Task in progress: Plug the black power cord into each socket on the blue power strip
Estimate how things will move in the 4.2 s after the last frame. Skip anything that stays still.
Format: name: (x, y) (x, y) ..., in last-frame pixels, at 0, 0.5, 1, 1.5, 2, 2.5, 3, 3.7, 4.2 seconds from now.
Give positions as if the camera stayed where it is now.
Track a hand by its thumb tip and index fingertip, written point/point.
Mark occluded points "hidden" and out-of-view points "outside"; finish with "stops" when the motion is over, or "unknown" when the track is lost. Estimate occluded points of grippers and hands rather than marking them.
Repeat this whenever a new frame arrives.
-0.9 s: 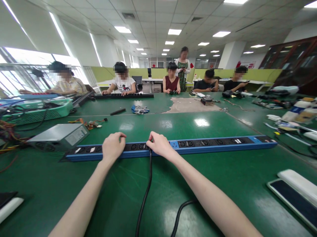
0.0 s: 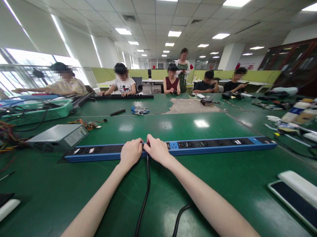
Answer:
black power cord: (146, 196) (148, 194) (147, 195) (148, 200) (148, 203) (151, 198) (151, 199) (153, 197) (153, 197)
left hand: (140, 143)/(143, 144) (141, 143)/(143, 144) (141, 143)/(143, 144) (142, 143)/(144, 144) (146, 144)/(150, 139) (165, 154)/(172, 145) stops
right hand: (147, 144)/(148, 142) (147, 144)/(148, 141) (148, 140)/(150, 139) (177, 134)/(178, 134) (176, 140)/(177, 140) (174, 139)/(176, 140) (173, 140)/(175, 141) (174, 142)/(175, 140) (180, 129)/(181, 128)

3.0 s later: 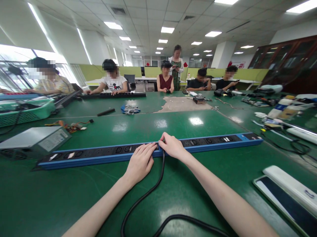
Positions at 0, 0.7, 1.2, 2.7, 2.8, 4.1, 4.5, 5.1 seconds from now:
black power cord: (134, 207) (136, 204) (133, 206) (153, 189) (153, 189) (173, 179) (166, 176) (182, 175)
right hand: (161, 141)/(163, 141) (161, 143)/(162, 140) (166, 129)/(168, 128) (189, 141)/(188, 139) (188, 141)/(189, 139) (210, 136)/(203, 132) (204, 126)/(207, 123) (202, 134)/(207, 137)

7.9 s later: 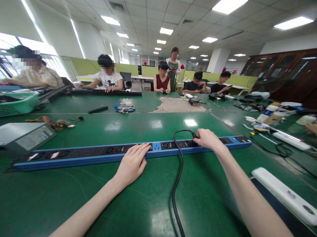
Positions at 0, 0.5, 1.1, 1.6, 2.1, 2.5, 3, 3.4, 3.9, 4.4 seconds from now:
black power cord: (179, 174) (179, 175) (180, 175) (181, 171) (188, 174) (188, 177) (193, 178) (197, 178) stops
right hand: (196, 139)/(199, 138) (193, 134)/(196, 135) (192, 135)/(196, 135) (197, 127)/(201, 128) (211, 128)/(214, 132) (215, 127)/(218, 131) unknown

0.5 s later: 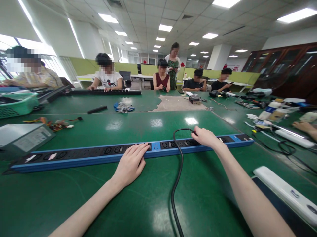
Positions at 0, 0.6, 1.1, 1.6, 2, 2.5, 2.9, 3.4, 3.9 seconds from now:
black power cord: (178, 174) (179, 175) (181, 171) (188, 174) (188, 176) (193, 177) (197, 178) stops
right hand: (192, 133)/(196, 134) (192, 133)/(195, 133) (197, 126)/(200, 127) (211, 127)/(214, 130) (215, 125)/(219, 129) unknown

